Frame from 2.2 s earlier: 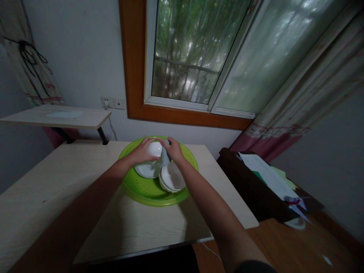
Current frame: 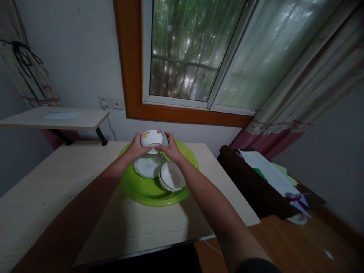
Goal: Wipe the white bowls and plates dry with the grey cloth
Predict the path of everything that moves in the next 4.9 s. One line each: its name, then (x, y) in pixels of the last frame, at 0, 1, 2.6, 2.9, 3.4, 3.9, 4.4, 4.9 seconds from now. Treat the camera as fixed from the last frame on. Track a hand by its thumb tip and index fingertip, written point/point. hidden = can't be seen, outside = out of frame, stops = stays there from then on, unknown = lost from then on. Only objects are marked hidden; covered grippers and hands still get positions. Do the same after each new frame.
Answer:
grey cloth: (164, 140) (159, 139) (166, 139) (164, 139) (152, 141) (164, 137) (157, 139) (152, 139)
right hand: (155, 146)/(164, 133) (161, 145)/(155, 133) (156, 146)/(162, 130) (155, 147)/(161, 130) (154, 149)/(149, 136) (164, 141)/(161, 132) (158, 140)/(156, 131) (154, 145)/(151, 134)

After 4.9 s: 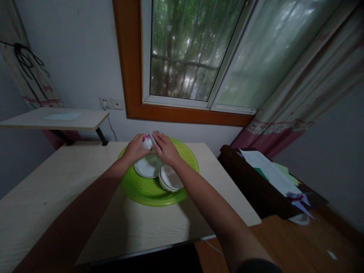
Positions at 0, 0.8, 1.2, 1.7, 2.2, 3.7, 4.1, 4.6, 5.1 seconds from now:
white bowl with flower pattern: (147, 143) (145, 137) (147, 135) (153, 137) (151, 140) (146, 136) (145, 137) (145, 136) (152, 138)
grey cloth: (152, 140) (151, 138) (158, 138) (167, 139) (162, 139) (152, 135) (148, 136) (148, 136) (165, 138)
left hand: (150, 149)/(148, 138) (148, 145)/(143, 134) (148, 142)/(140, 133) (150, 146)/(144, 133) (151, 148)/(148, 135) (149, 144)/(143, 136) stops
right hand: (154, 145)/(151, 135) (154, 146)/(150, 135) (156, 142)/(157, 131) (159, 141)/(164, 131) (156, 147)/(160, 131) (154, 143)/(152, 132) (152, 147)/(148, 136) (150, 147)/(147, 136) (159, 142)/(164, 129)

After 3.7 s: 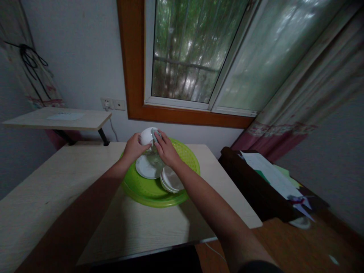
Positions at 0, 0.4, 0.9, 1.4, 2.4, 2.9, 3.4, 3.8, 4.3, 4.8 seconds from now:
white bowl with flower pattern: (147, 136) (147, 138) (147, 137) (154, 138) (149, 145) (153, 140) (148, 143) (154, 138) (155, 139) (153, 143)
grey cloth: (154, 136) (150, 137) (150, 136) (167, 139) (154, 144) (165, 145) (152, 141) (165, 146) (169, 141) (165, 142)
left hand: (150, 145)/(144, 136) (150, 145)/(145, 137) (150, 146)/(145, 137) (152, 148)/(147, 137) (152, 152)/(152, 140) (152, 148)/(148, 137) (151, 149)/(149, 139) (151, 146)/(145, 136) (153, 148)/(146, 136) (153, 151)/(149, 140)
right hand: (156, 144)/(154, 133) (153, 148)/(149, 137) (152, 148)/(148, 137) (160, 143)/(165, 130) (155, 152)/(151, 139) (166, 140)/(162, 136) (155, 148)/(150, 137) (164, 145)/(162, 136) (159, 147)/(166, 132) (158, 151)/(162, 133)

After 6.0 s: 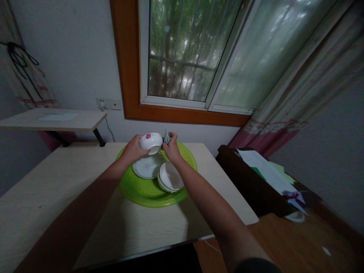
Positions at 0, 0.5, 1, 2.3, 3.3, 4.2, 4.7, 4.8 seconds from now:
grey cloth: (167, 138) (163, 140) (161, 141) (159, 138) (162, 146) (154, 143) (154, 143) (157, 144)
right hand: (164, 144)/(169, 132) (163, 141)/(160, 136) (164, 144)/(158, 136) (164, 145)/(156, 134) (157, 150)/(157, 139) (157, 148)/(153, 135) stops

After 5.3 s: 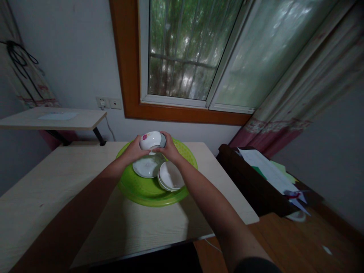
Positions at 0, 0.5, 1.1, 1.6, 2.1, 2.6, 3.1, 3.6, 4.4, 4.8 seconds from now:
white bowl with flower pattern: (151, 140) (149, 141) (147, 143) (151, 142) (152, 141) (150, 143) (150, 144) (151, 145) stops
grey cloth: (163, 140) (160, 142) (153, 142) (162, 142) (163, 142) (159, 143) (160, 147) (161, 152) stops
right hand: (154, 150)/(160, 132) (153, 149)/(156, 133) (159, 151)/(149, 136) (163, 147)/(159, 132) (155, 151)/(160, 132) (156, 150)/(156, 133) (160, 139)/(158, 134) (161, 140)/(161, 139) stops

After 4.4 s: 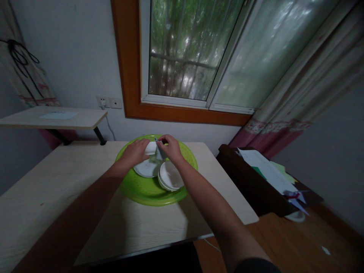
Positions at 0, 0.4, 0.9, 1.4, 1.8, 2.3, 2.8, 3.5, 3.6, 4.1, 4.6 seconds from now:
white bowl with flower pattern: (150, 148) (151, 147) (153, 147) (153, 142) (153, 143) (153, 143) (148, 141) (152, 138) (152, 139) (149, 141) (148, 143)
grey cloth: (159, 152) (162, 151) (164, 151) (166, 147) (166, 145) (165, 145) (158, 145) (165, 139) (166, 139) (160, 141) (156, 140)
left hand: (147, 155)/(150, 146) (147, 155)/(150, 145) (149, 155)/(150, 145) (151, 152)/(146, 141) (153, 153)/(147, 142) (152, 153)/(147, 142) (151, 150)/(145, 140) (150, 148)/(143, 140) (150, 148)/(143, 139) (150, 149)/(147, 139) (150, 151)/(148, 140)
right hand: (159, 142)/(158, 141) (162, 141)/(161, 141) (164, 141)/(164, 140) (166, 139)/(165, 139) (170, 134)/(170, 134) (166, 135)/(164, 136) (158, 141)/(154, 132) (155, 149)/(164, 133) (156, 149)/(163, 132) (159, 149)/(156, 133) (159, 146)/(153, 134)

